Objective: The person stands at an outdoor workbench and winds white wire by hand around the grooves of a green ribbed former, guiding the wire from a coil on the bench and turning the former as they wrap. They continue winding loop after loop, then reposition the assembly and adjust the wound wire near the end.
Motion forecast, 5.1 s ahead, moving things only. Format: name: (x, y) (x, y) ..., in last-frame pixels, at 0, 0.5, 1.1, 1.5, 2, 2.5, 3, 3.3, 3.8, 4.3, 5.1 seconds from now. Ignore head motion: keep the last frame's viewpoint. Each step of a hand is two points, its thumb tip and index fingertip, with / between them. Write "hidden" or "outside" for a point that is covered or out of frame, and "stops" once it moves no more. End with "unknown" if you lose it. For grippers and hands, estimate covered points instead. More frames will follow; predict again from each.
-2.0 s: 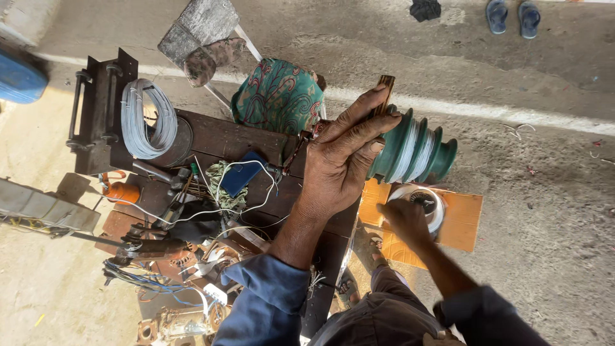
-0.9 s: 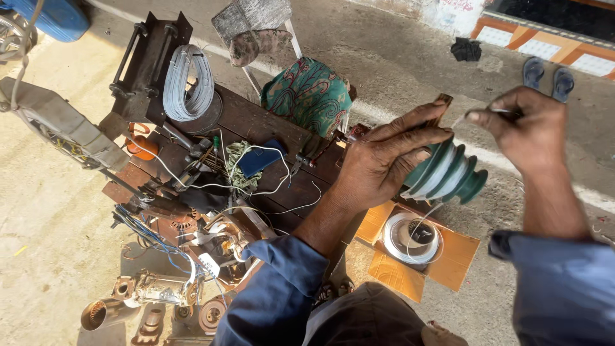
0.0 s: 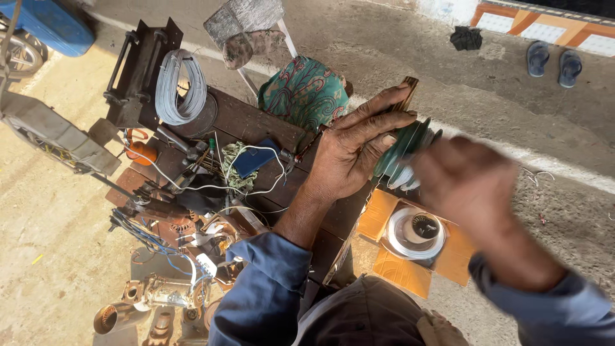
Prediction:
right hand: (421, 158)/(431, 165) (372, 192)/(379, 196) (421, 108)/(431, 118) (359, 223)/(368, 223) (420, 113)/(430, 122) (393, 180)/(410, 183) (377, 185)/(382, 190) (388, 191)/(400, 188) (390, 163)/(398, 172) (421, 127)/(448, 123) (414, 170)/(416, 179)

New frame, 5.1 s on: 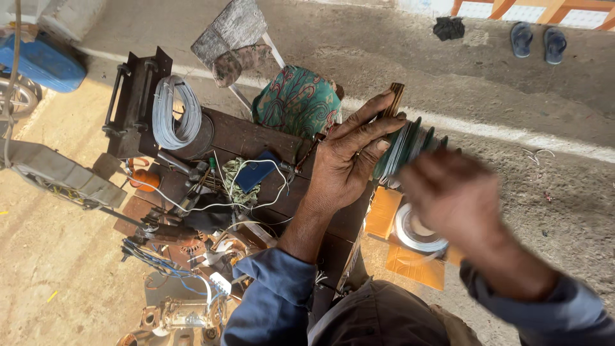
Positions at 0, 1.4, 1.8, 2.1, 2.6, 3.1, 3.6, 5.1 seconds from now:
white winding wire: (397, 151) (401, 155) (396, 154) (402, 157) (399, 158) (403, 162) (395, 155) (408, 162)
right hand: (414, 168)/(416, 177) (381, 174)/(386, 175) (406, 169)/(423, 171) (411, 111)/(420, 118) (393, 208)/(393, 209) (393, 158)/(398, 160) (424, 142)/(431, 141) (387, 201)/(392, 207)

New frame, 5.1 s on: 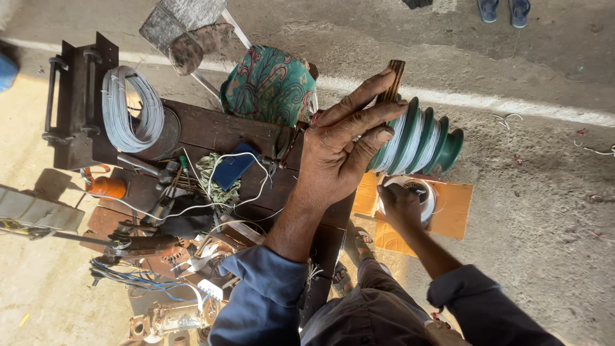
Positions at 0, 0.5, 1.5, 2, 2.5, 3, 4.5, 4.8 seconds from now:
right hand: (377, 185)/(382, 190) (355, 223)/(364, 225) (363, 230)/(368, 228) (412, 170)/(429, 168) (376, 140)/(381, 138) (416, 130)/(434, 132) (372, 216)/(378, 218) (431, 81)/(448, 79)

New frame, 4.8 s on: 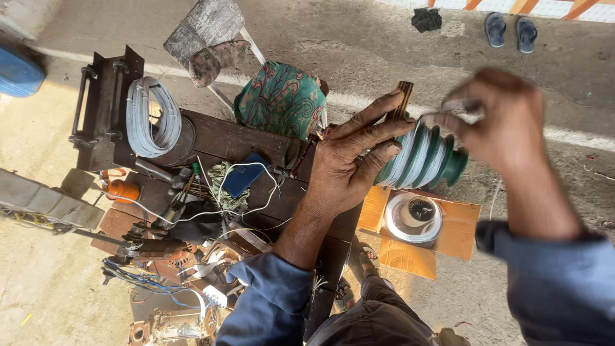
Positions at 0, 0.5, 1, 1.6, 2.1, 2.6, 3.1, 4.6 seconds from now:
right hand: (436, 104)/(452, 102) (364, 218)/(370, 221) (407, 105)/(415, 111) (430, 120)/(454, 114) (370, 223)/(374, 224) (413, 101)/(423, 108) (394, 215)/(397, 216) (373, 236)/(384, 236)

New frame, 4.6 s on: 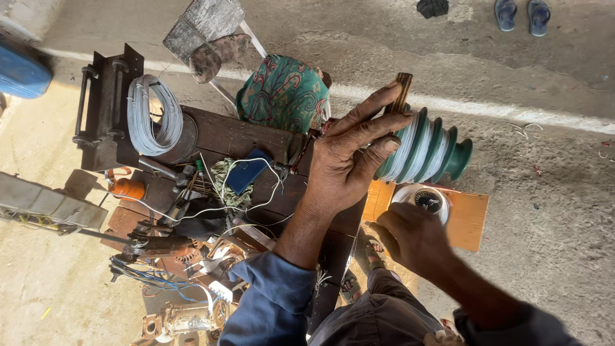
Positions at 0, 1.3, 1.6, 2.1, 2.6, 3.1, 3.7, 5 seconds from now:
right hand: (375, 231)/(387, 231) (388, 146)/(397, 148) (383, 228)/(397, 227) (385, 160)/(390, 160) (443, 70)/(458, 75) (378, 229)/(391, 230) (377, 196)/(383, 193) (430, 73)/(447, 77)

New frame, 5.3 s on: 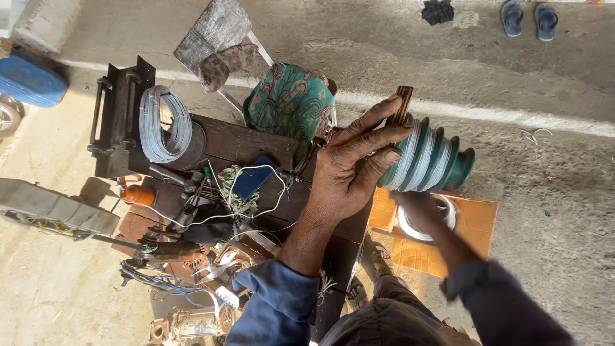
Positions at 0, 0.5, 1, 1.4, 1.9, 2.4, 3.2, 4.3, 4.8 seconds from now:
right hand: (383, 190)/(390, 191) (442, 79)/(457, 81) (383, 232)/(390, 233) (411, 115)/(418, 118) (425, 157)/(427, 160) (376, 209)/(380, 209) (375, 221)/(385, 225) (438, 97)/(463, 89) (374, 234)/(387, 234)

